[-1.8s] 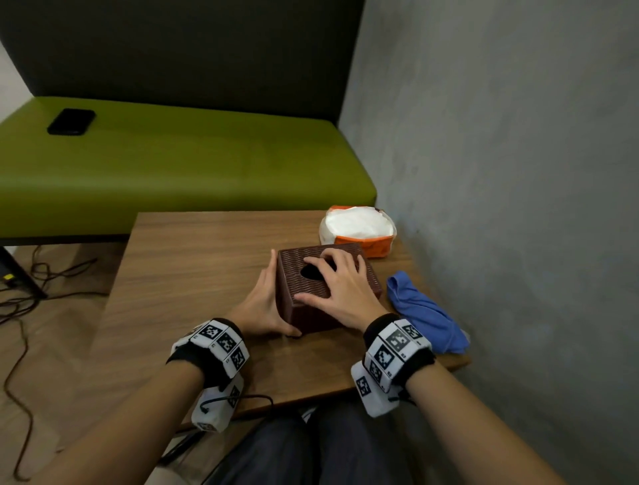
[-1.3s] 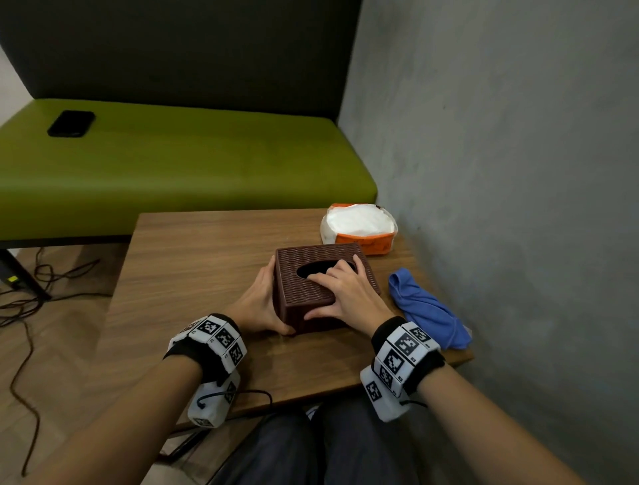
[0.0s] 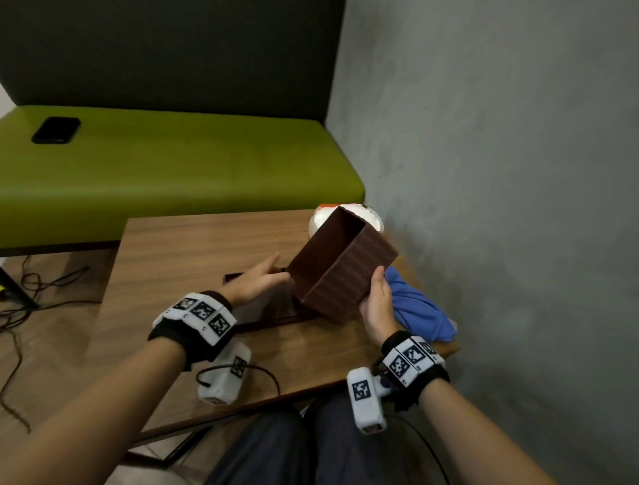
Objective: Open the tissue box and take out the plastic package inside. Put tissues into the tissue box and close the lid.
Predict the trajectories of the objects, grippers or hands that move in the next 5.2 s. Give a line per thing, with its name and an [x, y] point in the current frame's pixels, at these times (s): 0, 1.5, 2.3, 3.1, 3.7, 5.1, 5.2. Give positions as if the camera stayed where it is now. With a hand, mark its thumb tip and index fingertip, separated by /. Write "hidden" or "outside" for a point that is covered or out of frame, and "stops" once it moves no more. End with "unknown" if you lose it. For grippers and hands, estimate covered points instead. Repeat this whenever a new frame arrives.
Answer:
brown woven tissue box: [339, 264] [304, 302] stops
flat dark brown box lid: [262, 303] [219, 311] stops
loose bunch of white tissues: [357, 214] [357, 214] [343, 218] [349, 212] [362, 183] [312, 274] [311, 281]
orange and clear plastic tissue package: [346, 218] [357, 226] [346, 227] [349, 234] stops
left hand: [298, 276]/[278, 250] [323, 208]/[319, 211] [336, 238]/[315, 226] [333, 241]/[317, 220] [337, 186]/[327, 191] [287, 267]/[285, 264] [288, 273]/[283, 267]
right hand: [374, 261]/[366, 265] [379, 214]/[376, 218] [349, 229]/[360, 224] [347, 212]/[363, 211] [370, 179]/[378, 166] [338, 271]/[342, 270] [336, 276]/[341, 276]

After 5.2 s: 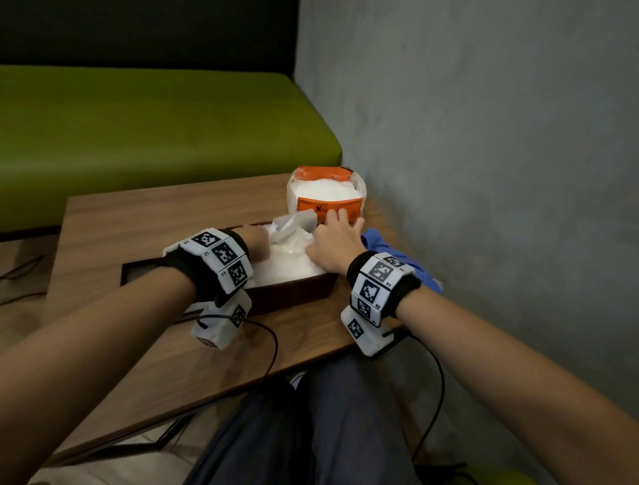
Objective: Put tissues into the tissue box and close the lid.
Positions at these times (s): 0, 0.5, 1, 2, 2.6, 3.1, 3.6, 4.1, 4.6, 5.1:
loose bunch of white tissues: [286, 252] [289, 256] [290, 255] [290, 241] [283, 255] [280, 266] [285, 262] [281, 268] stops
left hand: [261, 245]/[256, 239] [261, 260]/[253, 247] [263, 271]/[252, 248] [291, 220]/[300, 190] [256, 238]/[259, 235] [267, 236]/[270, 242] [282, 267]/[278, 257] [266, 276]/[272, 262] [289, 211]/[283, 202] [315, 203]/[300, 170]
right hand: [314, 244]/[320, 244] [307, 225]/[311, 212] [302, 207]/[301, 213] [320, 160]/[322, 171] [317, 218]/[305, 218] [318, 252]/[292, 246] [314, 260]/[306, 264] [294, 283]/[291, 267] [342, 184]/[335, 188] [329, 193]/[342, 195]

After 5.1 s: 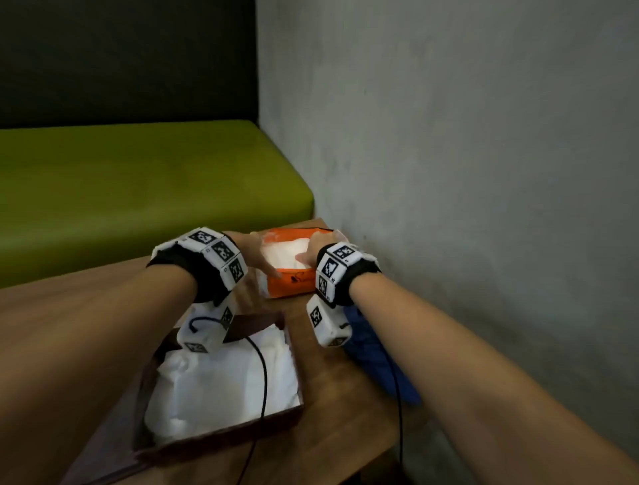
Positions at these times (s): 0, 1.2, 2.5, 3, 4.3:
thick stack of white tissues: [288, 254] [296, 249] [285, 203] [209, 338] [222, 374]
orange and clear plastic tissue package: [294, 264] [293, 281] [297, 298] stops
left hand: [280, 275]/[260, 232] [268, 290]/[257, 268] [238, 258]/[246, 251] [170, 318]/[190, 311] [217, 409]/[217, 330]
right hand: [297, 256]/[314, 256] [294, 259]/[307, 243] [304, 202]/[310, 182] [256, 292]/[263, 302] [249, 392]/[243, 345]

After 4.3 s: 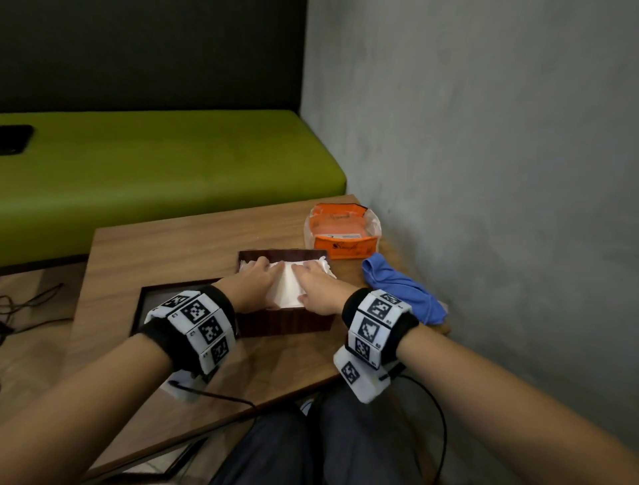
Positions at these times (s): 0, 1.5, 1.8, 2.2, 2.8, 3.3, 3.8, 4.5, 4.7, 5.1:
brown woven tissue box: [286, 295] [286, 295] [286, 295] [286, 295] [286, 295] [286, 295] [286, 295] [286, 295] [287, 295] [282, 274]
flat dark brown box lid: [168, 303] [168, 303] [168, 303] [168, 303] [169, 295] [295, 207] [288, 272] [287, 271] [287, 271] [282, 277]
left hand: [282, 305]/[281, 258] [291, 303]/[271, 263] [290, 305]/[276, 262] [220, 251]/[230, 239] [219, 302]/[204, 296] [255, 196]/[279, 204] [277, 313]/[267, 225] [287, 285]/[261, 224] [284, 274]/[254, 222] [231, 215]/[255, 251]
right hand: [302, 299]/[297, 272] [316, 284]/[307, 278] [306, 279]/[301, 265] [310, 283]/[301, 263] [302, 290]/[298, 281] [294, 262]/[322, 177] [294, 311]/[284, 246] [290, 276]/[298, 229] [295, 274]/[309, 234] [329, 220]/[324, 243]

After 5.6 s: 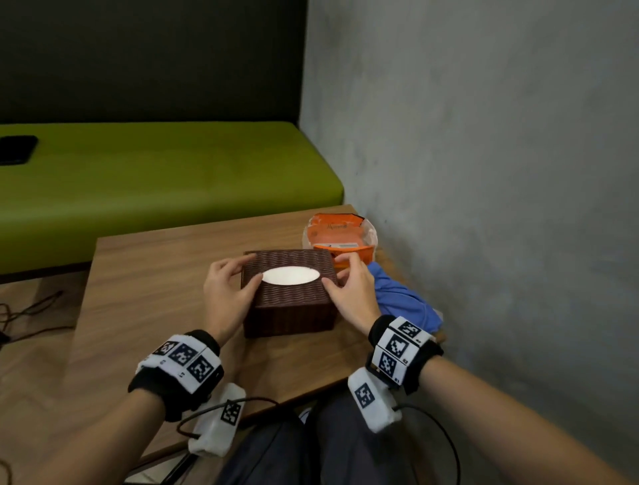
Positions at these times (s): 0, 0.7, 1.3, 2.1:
left hand: [260, 273]/[255, 258] [284, 271]/[280, 269] [293, 268]/[288, 255] [270, 267]/[275, 262]
right hand: [320, 278]/[333, 262] [297, 272]/[296, 269] [300, 254]/[303, 253] [308, 266]/[315, 271]

